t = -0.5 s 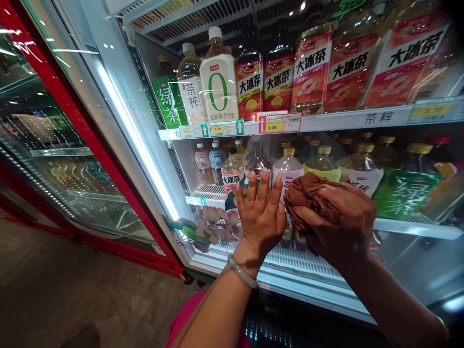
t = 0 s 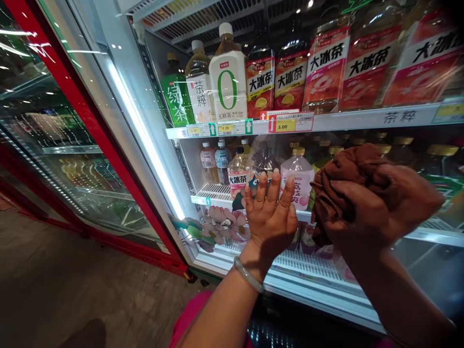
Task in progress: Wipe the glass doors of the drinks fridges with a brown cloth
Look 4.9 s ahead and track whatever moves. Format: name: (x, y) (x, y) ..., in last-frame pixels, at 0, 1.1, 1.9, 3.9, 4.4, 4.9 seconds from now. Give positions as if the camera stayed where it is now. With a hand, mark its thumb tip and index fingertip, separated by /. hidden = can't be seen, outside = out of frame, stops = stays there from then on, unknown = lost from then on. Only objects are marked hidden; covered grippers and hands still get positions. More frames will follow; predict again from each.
brown cloth: (349, 184) (349, 184) (350, 202) (449, 190) (443, 184) (436, 178)
left hand: (287, 206)/(291, 180) (286, 206)/(291, 180) (285, 206)/(291, 181) (334, 195)/(345, 159) stops
right hand: (324, 193)/(336, 184) (323, 193)/(334, 181) (323, 209)/(328, 207) (393, 202)/(429, 190) unknown

